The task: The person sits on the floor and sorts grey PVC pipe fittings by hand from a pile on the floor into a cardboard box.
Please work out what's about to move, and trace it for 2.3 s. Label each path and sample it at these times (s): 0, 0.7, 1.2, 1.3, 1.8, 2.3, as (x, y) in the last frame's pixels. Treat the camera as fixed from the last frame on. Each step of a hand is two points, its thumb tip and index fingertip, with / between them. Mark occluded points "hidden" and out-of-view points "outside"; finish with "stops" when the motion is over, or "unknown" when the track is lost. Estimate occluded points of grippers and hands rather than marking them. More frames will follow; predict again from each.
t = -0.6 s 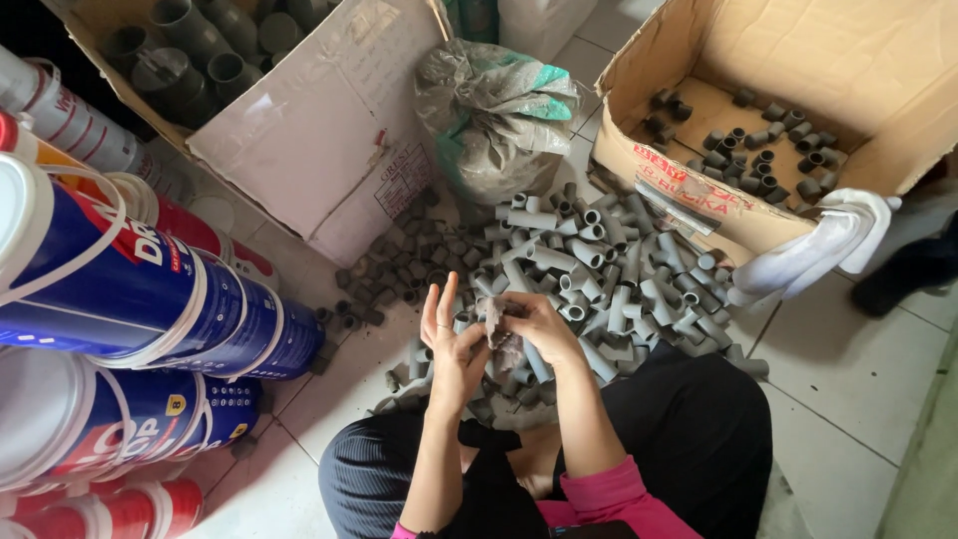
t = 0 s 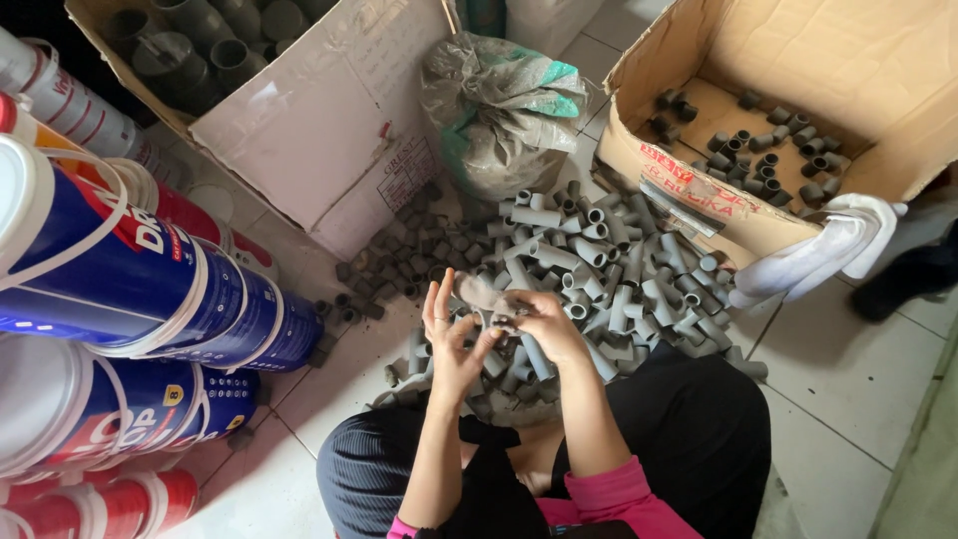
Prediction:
grey PVC pipe fitting: (503, 317) (500, 319) (496, 320) (498, 317) (494, 317) (626, 261)
small greyish-pink rag: (484, 296) (508, 344) (512, 331) (513, 339) (486, 304) (598, 270)
left hand: (503, 329)/(491, 327) (503, 334)/(509, 332) (486, 321)/(496, 313) (483, 318)/(499, 307) (489, 331)/(486, 324) (364, 342)/(360, 335)
right hand: (498, 325)/(495, 302) (501, 332)/(495, 309) (502, 340)/(499, 305) (497, 340)/(492, 298) (489, 334)/(490, 302) (588, 252)/(621, 241)

